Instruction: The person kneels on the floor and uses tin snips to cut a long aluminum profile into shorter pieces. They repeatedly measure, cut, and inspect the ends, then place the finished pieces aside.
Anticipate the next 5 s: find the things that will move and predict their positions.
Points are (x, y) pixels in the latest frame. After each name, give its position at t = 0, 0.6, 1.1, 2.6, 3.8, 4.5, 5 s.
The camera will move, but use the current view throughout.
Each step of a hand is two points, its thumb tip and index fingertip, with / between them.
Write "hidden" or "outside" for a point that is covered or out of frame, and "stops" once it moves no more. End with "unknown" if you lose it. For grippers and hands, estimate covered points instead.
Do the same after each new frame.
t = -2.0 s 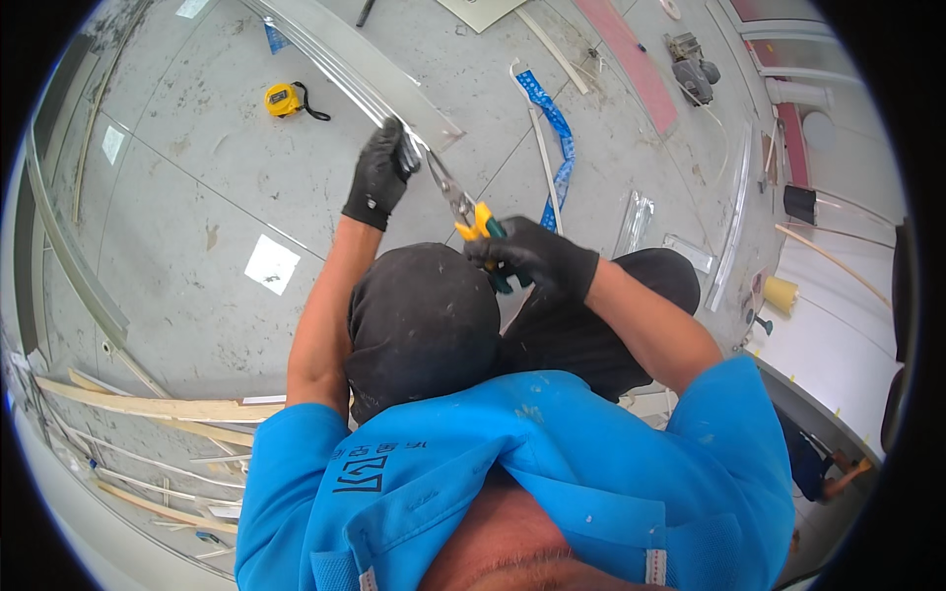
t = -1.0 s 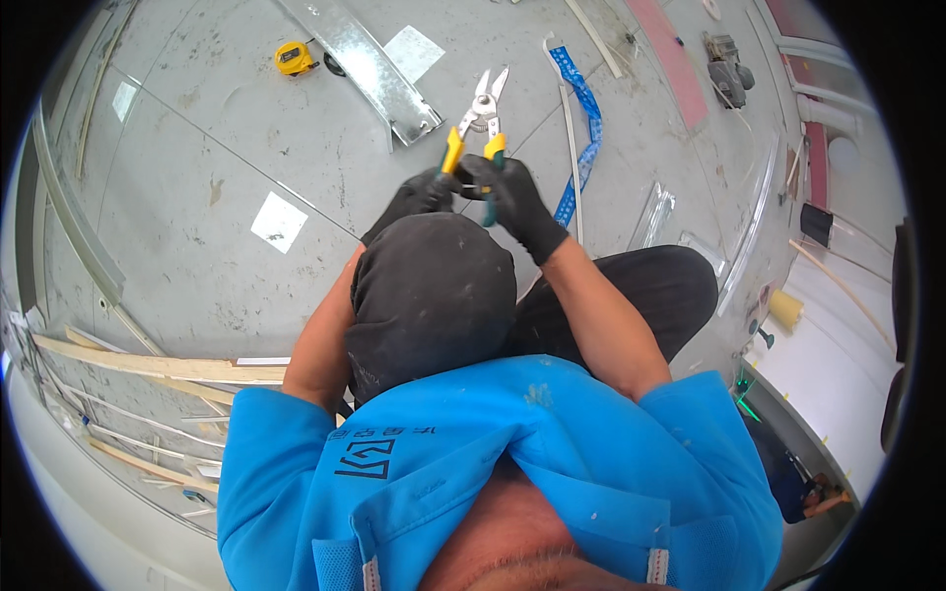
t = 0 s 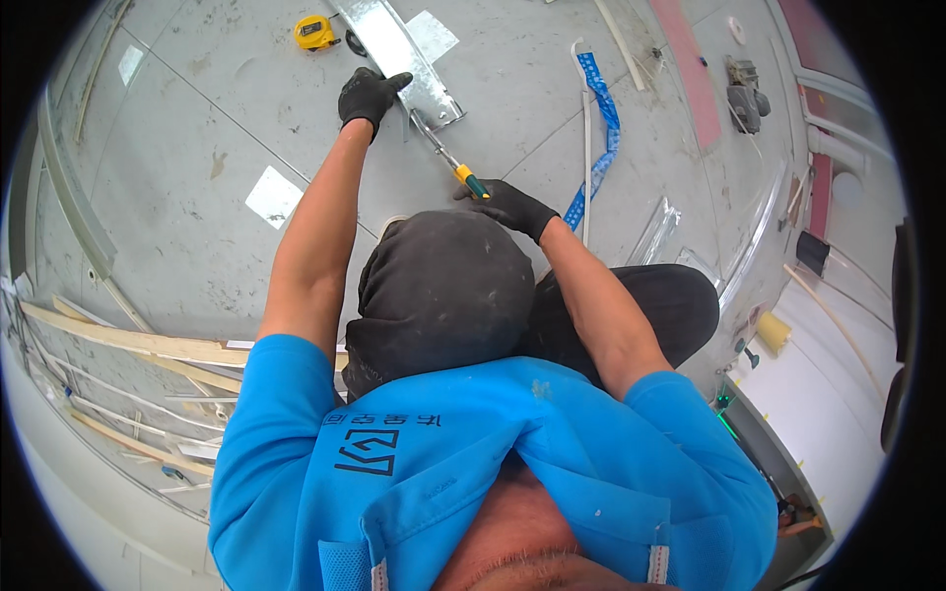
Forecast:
yellow and green tin snips: (457, 167) (452, 168) (478, 167) (486, 176) (490, 179) (458, 165) (464, 175)
long aluminum channel profile: (372, 27) (376, 30) (399, 23) (397, 20) (414, 10) (403, 28) (397, 34)
left hand: (408, 76)/(377, 89) (410, 81)/(383, 92) (417, 59)/(424, 58) (419, 56)/(426, 54) (445, 59)/(452, 60) (412, 75)/(420, 68) (424, 69)/(417, 78)
right hand: (471, 212)/(460, 201) (466, 211)/(454, 200) (488, 212)/(472, 195) (492, 214)/(487, 219) (510, 228)/(491, 207) (455, 194)/(455, 161) (459, 200)/(469, 194)

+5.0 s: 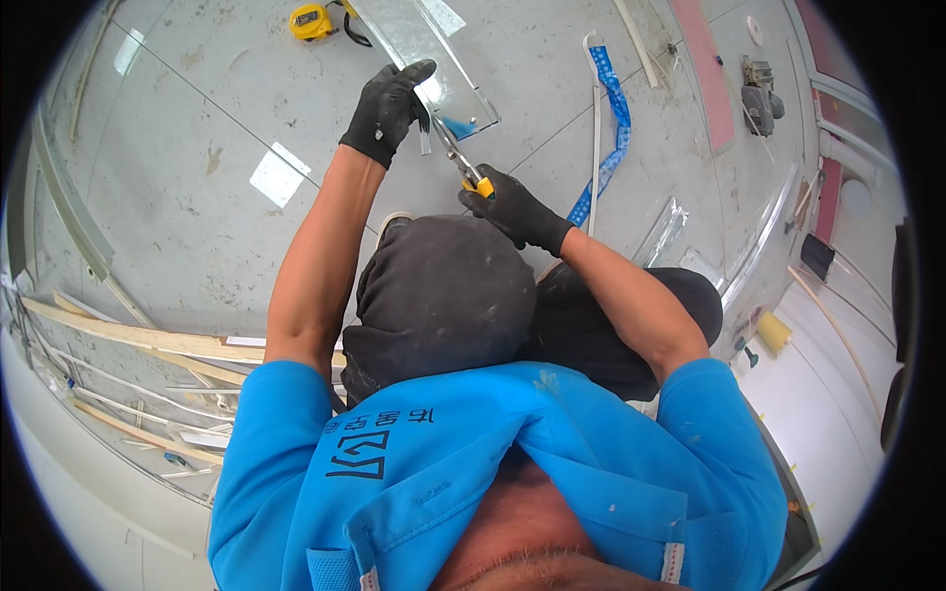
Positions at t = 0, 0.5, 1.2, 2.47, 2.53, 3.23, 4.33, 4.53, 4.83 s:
yellow and green tin snips: (467, 171) (480, 200) (496, 209) (586, 199) (587, 195) (622, 260) (513, 210) (503, 204) (500, 200)
long aluminum channel profile: (396, 27) (405, 22) (400, 13) outside outside outside outside stops
left hand: (426, 61)/(419, 70) (432, 74)/(439, 71) (438, 68)/(445, 68) (432, 69)/(448, 56) (433, 69)/(448, 57) (447, 52)/(454, 53) (435, 59)/(451, 53) (447, 58)/(453, 60) (449, 64)/(456, 64)
right hand: (461, 197)/(472, 190) (483, 230)/(479, 231) (504, 255)/(494, 245) (563, 272)/(531, 238) (569, 268)/(522, 233) (614, 349)/(589, 320) (531, 261)/(500, 238) (517, 247)/(483, 227) (507, 238)/(492, 237)

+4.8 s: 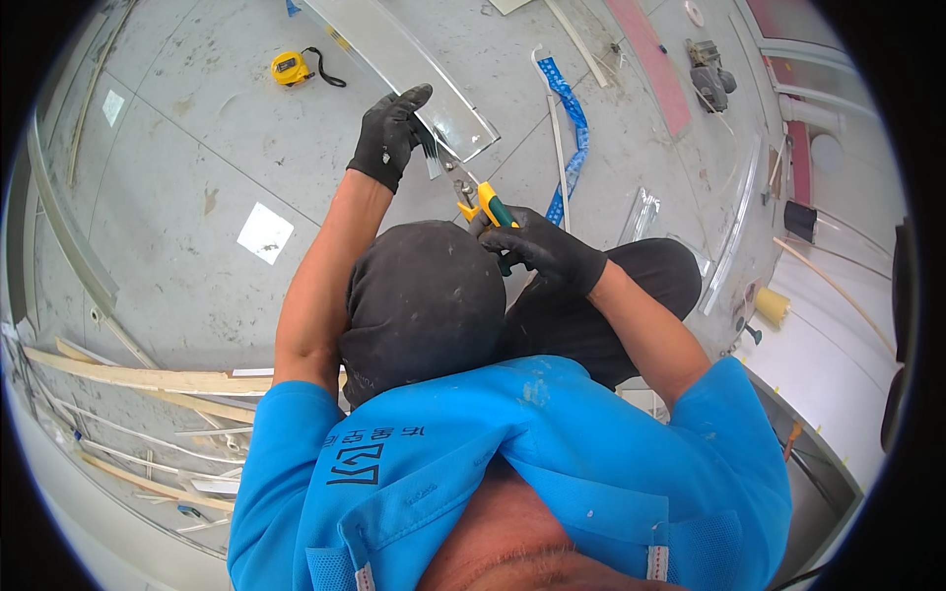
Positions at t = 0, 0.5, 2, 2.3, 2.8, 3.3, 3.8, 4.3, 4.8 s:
yellow and green tin snips: (476, 202) (474, 203) (437, 151) (427, 151) (435, 155) (446, 150) stops
long aluminum channel profile: (370, 38) (372, 36) (336, 55) (336, 55) (336, 55) (340, 58) stops
left hand: (416, 92)/(423, 92) (411, 91)/(423, 86) (380, 161)/(383, 144) (378, 138)/(373, 126) (354, 117)/(340, 120) (377, 106)/(347, 114) (378, 107)/(353, 118) stops
right hand: (487, 234)/(474, 238) (473, 229)/(481, 246) (439, 182)/(451, 181) (430, 182)/(440, 176) (455, 180)/(458, 167) (476, 158)/(477, 149) (478, 154)/(476, 145) unknown

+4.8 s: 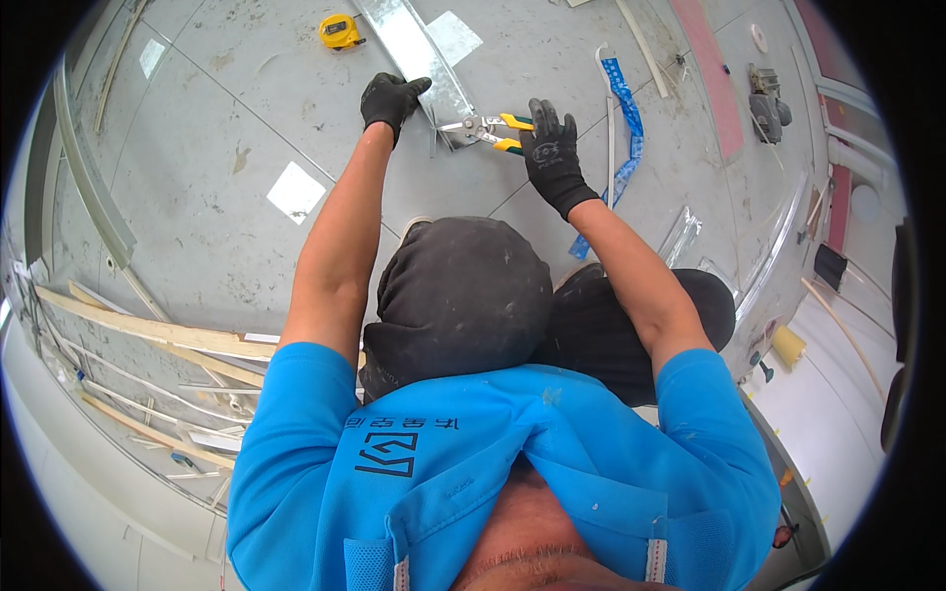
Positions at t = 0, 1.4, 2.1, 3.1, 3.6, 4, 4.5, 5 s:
yellow and green tin snips: (495, 131) (612, 156) (575, 169) (588, 176) (596, 180) stops
long aluminum channel profile: (396, 30) (393, 22) (382, 0) outside (701, 51) (717, 59) (727, 78) (765, 109)
left hand: (429, 82)/(403, 92) (428, 119)/(425, 123) (415, 98)/(399, 114) (487, 90)/(483, 85) (664, 86)/(663, 114) (676, 121)/(667, 125) (664, 126)/(699, 65) (740, 133)/(749, 130)
right hand: (527, 143)/(525, 134) (621, 179)/(625, 162) (572, 188)/(579, 168) (579, 124)/(584, 104) (669, 148)/(665, 122) (659, 155)/(659, 143) (683, 169)/(690, 154) (760, 182)/(778, 183)

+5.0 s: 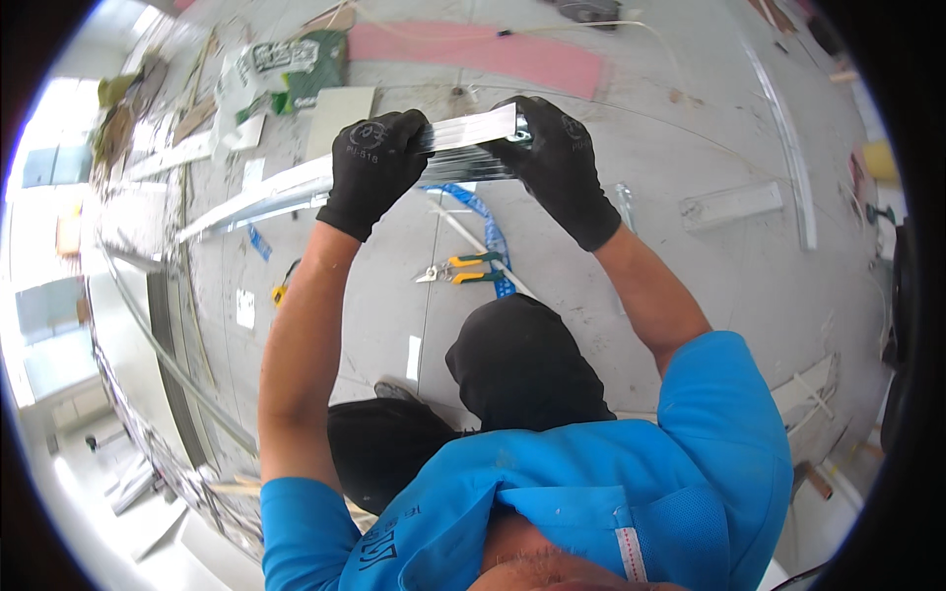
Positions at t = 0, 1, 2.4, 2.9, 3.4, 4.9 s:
long aluminum channel profile: (310, 186) (345, 206) (292, 203) (321, 258) (375, 288) (355, 289)
left hand: (422, 145)/(419, 133) (529, 126)/(503, 109) (429, 93)/(411, 89) (420, 249)/(403, 214) (453, 257)/(424, 242) (429, 246)/(417, 237)
right hand: (487, 140)/(505, 106) (551, 120)/(587, 97) (558, 130)/(527, 123) (482, 189)/(461, 187) (491, 223)/(472, 221) (460, 219)/(441, 228)

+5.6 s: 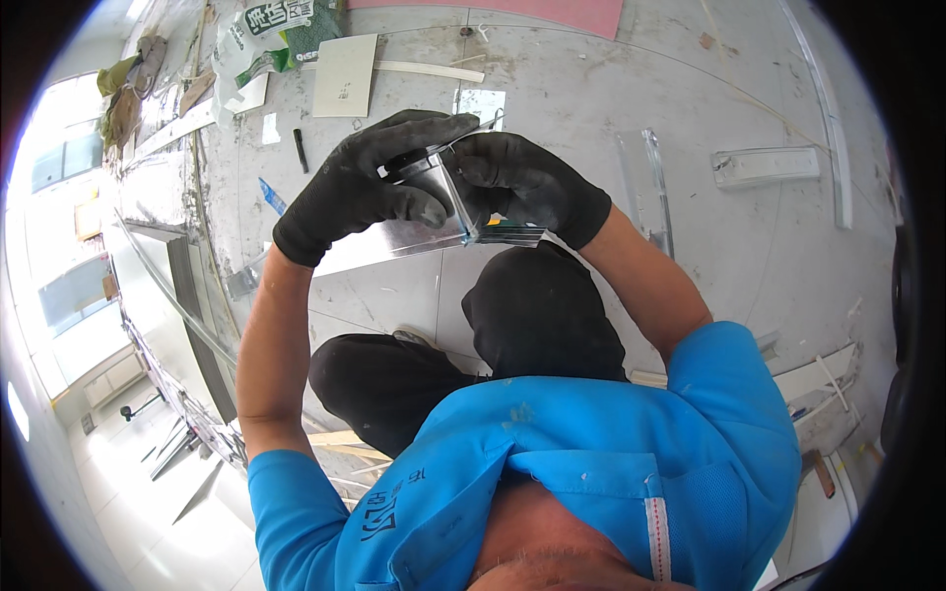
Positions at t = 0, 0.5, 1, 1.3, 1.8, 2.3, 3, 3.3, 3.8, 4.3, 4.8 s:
yellow and green tin snips: (494, 222) (494, 222) (494, 222) (494, 222) (494, 222) (494, 222) (494, 222) (545, 210) (603, 198) (528, 160) (530, 182)
long aluminum channel profile: (347, 247) (342, 251) (304, 224) (312, 226) (340, 204) (350, 207) (345, 217) (349, 220) (336, 213) (339, 188) (351, 198)
left hand: (433, 218)/(464, 130) (429, 227)/(456, 137) (412, 226)/(389, 114) (425, 210)/(406, 115) (461, 173)/(447, 95) (478, 166)/(467, 106) (453, 185)/(463, 176) (458, 196)/(470, 182) (541, 187)/(545, 176) (444, 196)/(452, 199) (517, 203)/(527, 216)
right hand: (463, 157)/(438, 166) (460, 167)/(439, 175) (451, 151)/(435, 151) (465, 162)/(462, 141) (493, 140)/(527, 135) (508, 139)/(533, 132) (520, 177)/(524, 171) (516, 238)/(503, 209) (603, 212)/(603, 197) (538, 194)/(539, 202) (551, 213)/(553, 223)

